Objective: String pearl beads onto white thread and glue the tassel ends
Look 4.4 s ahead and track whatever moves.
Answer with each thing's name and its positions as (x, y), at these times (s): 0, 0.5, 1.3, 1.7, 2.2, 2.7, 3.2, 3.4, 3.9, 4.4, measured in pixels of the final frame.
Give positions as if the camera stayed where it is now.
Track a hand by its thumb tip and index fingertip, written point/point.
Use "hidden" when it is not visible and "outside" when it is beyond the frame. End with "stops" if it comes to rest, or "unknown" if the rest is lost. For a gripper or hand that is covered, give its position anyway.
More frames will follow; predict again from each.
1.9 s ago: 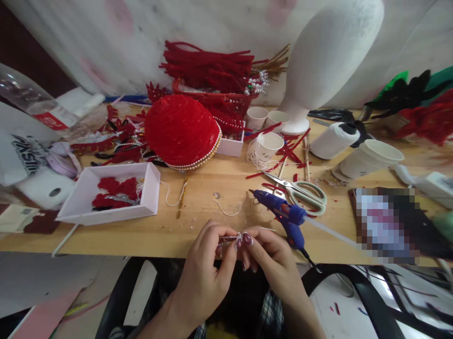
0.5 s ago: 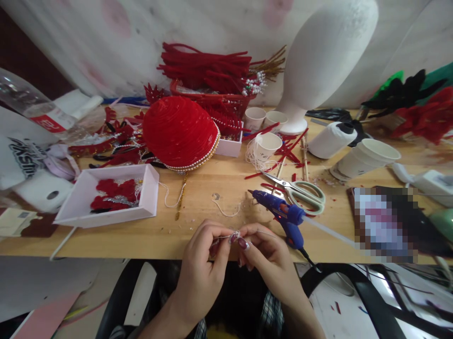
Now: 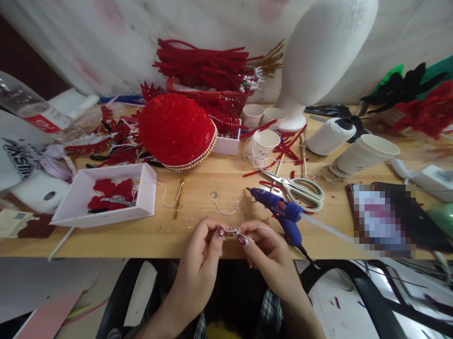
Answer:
pearl bead tassel on white thread: (231, 234) (227, 237) (223, 238) (218, 235) (227, 234) (230, 237) (227, 239) (224, 237) (233, 234) (239, 235)
left hand: (221, 228)/(226, 234) (220, 219)/(222, 231) (213, 212)/(216, 224) (205, 208)/(208, 221) (216, 209)/(219, 222) (223, 210)/(226, 217) (220, 202)/(221, 217) (217, 202)/(219, 218) (225, 209)/(230, 215) (236, 238)/(238, 248)
right hand: (237, 234)/(235, 236) (234, 237)/(232, 240) (232, 245)/(240, 252) (231, 242)/(239, 254) (240, 233)/(242, 255) (236, 236)/(232, 260) (233, 243)/(230, 261) (231, 246)/(239, 268) (244, 236)/(242, 257) (249, 228)/(246, 246)

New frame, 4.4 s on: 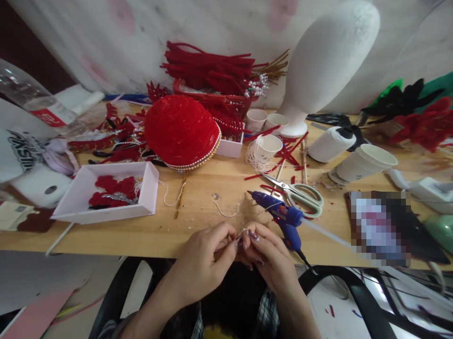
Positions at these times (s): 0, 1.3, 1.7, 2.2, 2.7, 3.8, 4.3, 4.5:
pearl bead tassel on white thread: (240, 237) (233, 247) (228, 245) (225, 262) (225, 254) (237, 276) (230, 263) (221, 275)
left hand: (237, 240)/(239, 250) (234, 236)/(216, 252) (233, 225)/(211, 247) (232, 238)/(218, 251) (225, 249)/(206, 263) unknown
right hand: (251, 231)/(247, 248) (235, 242)/(245, 264) (234, 241)/(244, 263) (240, 238)/(235, 253) (228, 231)/(231, 242) unknown

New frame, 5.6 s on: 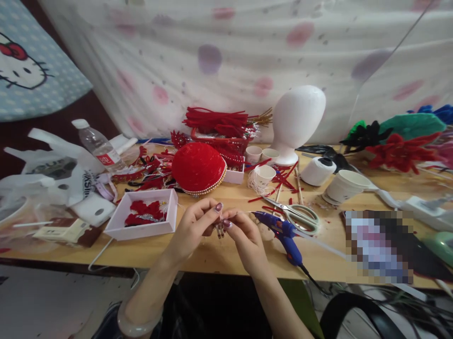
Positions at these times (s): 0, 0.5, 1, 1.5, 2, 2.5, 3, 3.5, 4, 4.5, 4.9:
pearl bead tassel on white thread: (220, 228) (217, 225) (215, 226) (220, 226) (220, 226) (223, 227) (222, 231) (209, 226) (212, 215) (225, 217) (227, 220)
blue hot glue gun: (282, 232) (282, 232) (282, 232) (282, 232) (282, 232) (282, 232) (282, 232) (282, 232) (285, 228) (289, 262) (285, 262)
left hand: (227, 204)/(217, 220) (217, 204)/(210, 217) (212, 206)/(209, 220) (208, 211)/(212, 218) (213, 214)/(214, 217) (218, 216)/(219, 223) (221, 212)/(218, 224) (208, 207)/(205, 221) (210, 201)/(208, 211) (219, 207)/(220, 212) (221, 210)/(223, 215)
right hand: (224, 220)/(221, 221) (222, 221)/(219, 225) (222, 218)/(218, 231) (225, 217)/(218, 221) (223, 216)/(217, 221) (231, 232)/(230, 228) (228, 234)/(222, 232) (270, 264)/(289, 298) (273, 226)/(277, 227) (259, 250)/(264, 254) (256, 252)/(264, 257)

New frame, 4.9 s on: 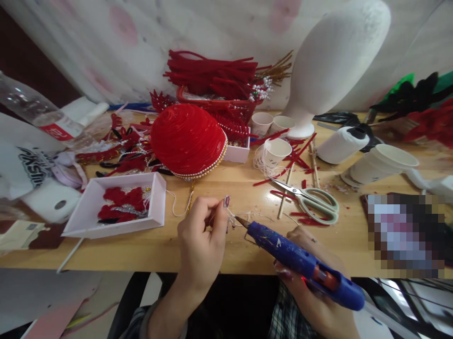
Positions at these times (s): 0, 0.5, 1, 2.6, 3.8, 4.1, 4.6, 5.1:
pearl bead tassel on white thread: (231, 218) (233, 221) (234, 222) (222, 239) (232, 253) (234, 253) stops
blue hot glue gun: (301, 262) (306, 267) (304, 267) hidden (342, 309) (334, 315) (326, 307) (326, 308)
left hand: (222, 204)/(225, 212) (225, 207)/(228, 212) (226, 209)/(229, 215) (224, 213)/(219, 224) (235, 213)/(223, 216) (229, 216)/(223, 222) (233, 216)/(226, 217) (243, 211)/(230, 216)

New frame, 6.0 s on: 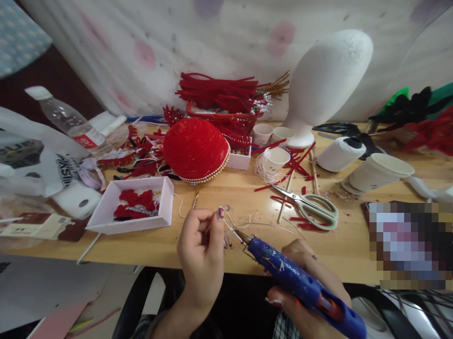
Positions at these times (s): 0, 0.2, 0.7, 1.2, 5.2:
pearl bead tassel on white thread: (227, 231) (227, 230) (229, 231) (231, 232) (240, 211)
blue hot glue gun: (299, 282) (300, 282) (301, 283) (301, 282) (283, 218)
scissors with pale handles: (307, 204) (307, 204) (307, 204) (307, 204) (342, 217)
left hand: (226, 212)/(221, 224) (228, 216)/(221, 224) (224, 215)/(222, 223) (222, 219)/(224, 225) (244, 185)/(240, 204)
right hand: (266, 288)/(276, 275) (264, 286)/(276, 276) (269, 287)/(274, 277) (268, 282)/(277, 277) (326, 175)/(332, 208)

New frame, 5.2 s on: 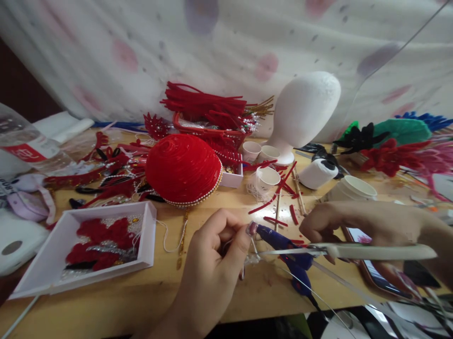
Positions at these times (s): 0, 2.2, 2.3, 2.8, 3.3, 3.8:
pearl bead tassel on white thread: (251, 258) outside outside (282, 239) (265, 237) (279, 243)
scissors with pale handles: (347, 251) (321, 240) stops
left hand: (253, 223)/(249, 247) (206, 308)/outside (194, 298)/(198, 327) (210, 232)/(213, 239) (217, 229)/(222, 231) (218, 215)/(229, 210)
right hand: (332, 210)/(334, 240) outside/(322, 325) outside (320, 276)/(305, 298) (331, 273)/(325, 305) (353, 282)/(344, 320)

